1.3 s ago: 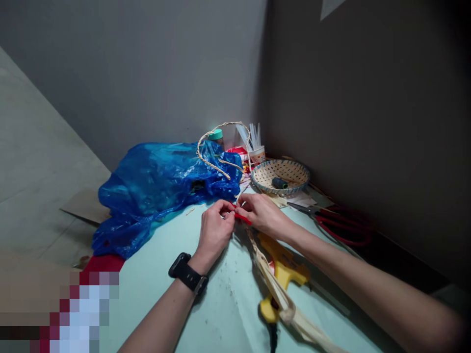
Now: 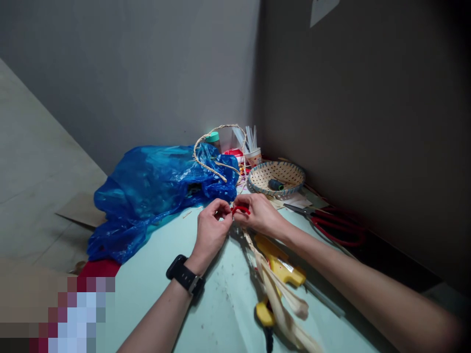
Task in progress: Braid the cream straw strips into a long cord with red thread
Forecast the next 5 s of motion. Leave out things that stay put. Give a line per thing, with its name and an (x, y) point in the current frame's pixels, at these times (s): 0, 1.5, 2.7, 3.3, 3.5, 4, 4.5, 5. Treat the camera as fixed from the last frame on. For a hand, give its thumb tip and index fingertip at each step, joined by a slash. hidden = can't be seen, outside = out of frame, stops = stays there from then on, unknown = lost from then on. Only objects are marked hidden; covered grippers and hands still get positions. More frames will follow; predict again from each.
braided cream straw cord with red thread: (233, 204) (232, 205) (234, 206) (232, 207) (234, 205) (233, 194) (231, 197) (231, 199)
right hand: (237, 215)/(237, 215) (236, 215)/(238, 218) (237, 215)/(235, 218) (231, 215)/(234, 220) (236, 209)/(240, 218) (228, 200)/(233, 209) (227, 184)/(230, 192) (229, 188)/(232, 199)

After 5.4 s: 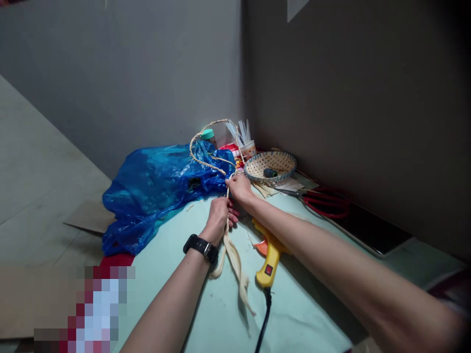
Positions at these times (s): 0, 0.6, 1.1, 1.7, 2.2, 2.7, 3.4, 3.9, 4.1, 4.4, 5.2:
braided cream straw cord with red thread: (227, 191) (223, 189) (227, 194) (225, 192) (223, 194) (227, 182) (225, 182) (230, 193) (231, 194) (226, 190) (226, 192)
left hand: (233, 195)/(237, 200) (227, 195)/(232, 200) (227, 192)/(233, 195) (226, 191)/(231, 193) (224, 199)/(229, 204) (233, 204)/(236, 206) (224, 192)/(226, 194) (229, 202)/(235, 204) (232, 196)/(238, 200) (229, 190)/(234, 192) (238, 221)/(232, 206)
right hand: (225, 179)/(228, 185) (216, 182)/(220, 187) (222, 187)/(225, 198) (221, 182)/(225, 187) (220, 180)/(221, 187) (220, 187)/(227, 196) (222, 185)/(225, 187) (225, 184)/(227, 190) (225, 187)/(228, 195) (221, 186)/(224, 194) (237, 196)/(234, 197)

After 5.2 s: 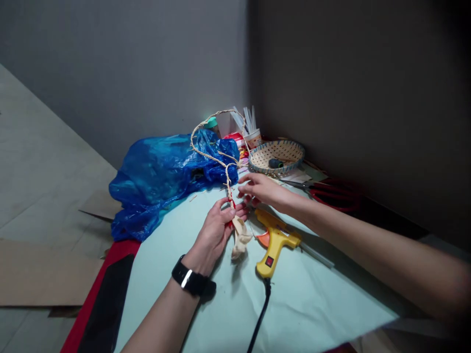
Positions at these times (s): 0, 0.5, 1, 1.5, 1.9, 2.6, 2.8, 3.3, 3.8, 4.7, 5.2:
yellow hot glue gun: (277, 238) (277, 238) (288, 218) (291, 209) stops
left hand: (240, 212)/(233, 198) (243, 210)/(240, 197) (236, 211)/(233, 204) (236, 209)/(232, 198) (234, 212)/(232, 203) (240, 214)/(235, 212) (239, 215)/(236, 214) (238, 208)/(232, 211) (237, 218)/(237, 216) (238, 216)/(237, 223) (238, 216)/(236, 216)
right hand: (239, 188)/(237, 189) (250, 210)/(248, 209) (277, 204)/(278, 203) (232, 211)/(232, 206) (245, 211)/(243, 214) (239, 209)/(241, 217) (239, 208)/(243, 215) (238, 209)/(241, 220) (238, 212)/(245, 220) (247, 240)/(242, 241) (234, 213)/(238, 226)

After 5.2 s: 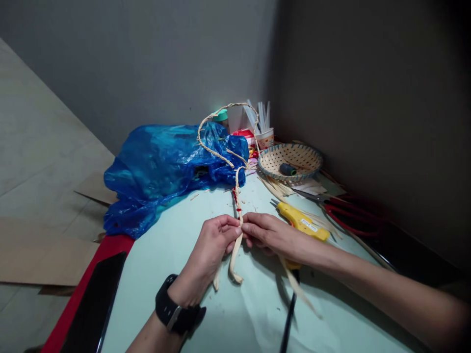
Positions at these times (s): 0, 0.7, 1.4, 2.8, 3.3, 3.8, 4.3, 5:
left hand: (245, 229)/(243, 228) (256, 259)/(264, 260) (249, 229)/(245, 237) (247, 236)/(252, 244) (240, 258)/(240, 277) (258, 286)/(265, 290) (245, 230)/(245, 227) (243, 232)/(242, 241)
right hand: (241, 224)/(244, 238) (241, 226)/(241, 244) (244, 233)/(250, 252) (241, 228)/(252, 246) (245, 228)/(247, 249) (241, 228)/(236, 242) (242, 228)/(251, 248) (245, 242)/(258, 260)

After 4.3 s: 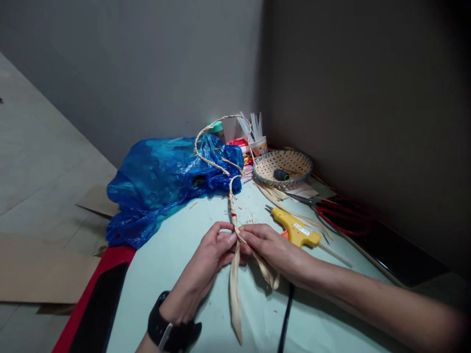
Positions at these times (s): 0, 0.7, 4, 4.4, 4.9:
red-handled scissors: (330, 210) (330, 210) (316, 207) (319, 213) (319, 213)
left hand: (240, 234)/(240, 231) (239, 236)/(238, 245) (242, 243)/(249, 242) stops
right hand: (237, 233)/(246, 251) (240, 246)/(254, 263) (317, 219)/(317, 213) (287, 269)/(280, 257) outside

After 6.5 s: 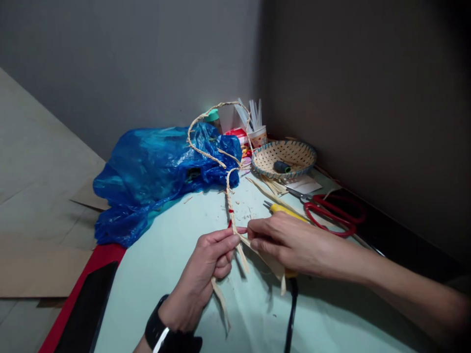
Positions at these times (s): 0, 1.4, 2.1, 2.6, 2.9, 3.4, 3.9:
braided cream straw cord with red thread: (229, 192) (228, 187) (224, 167) (224, 161) (231, 166) (239, 148) (238, 149)
blue plastic bag: (161, 176) (161, 176) (161, 176) (161, 176) (161, 176) (159, 175) (150, 172)
left hand: (242, 236)/(244, 236) (242, 242)/(243, 251) (243, 240)/(244, 251) (243, 239)/(244, 250) (245, 240)/(242, 248) (239, 244)/(243, 250) (240, 245)/(244, 252)
right hand: (250, 240)/(259, 250) (212, 168)/(210, 166) (264, 32)/(258, 25) outside (237, 124)/(236, 128) (194, 168)/(192, 161) (187, 148)/(185, 146)

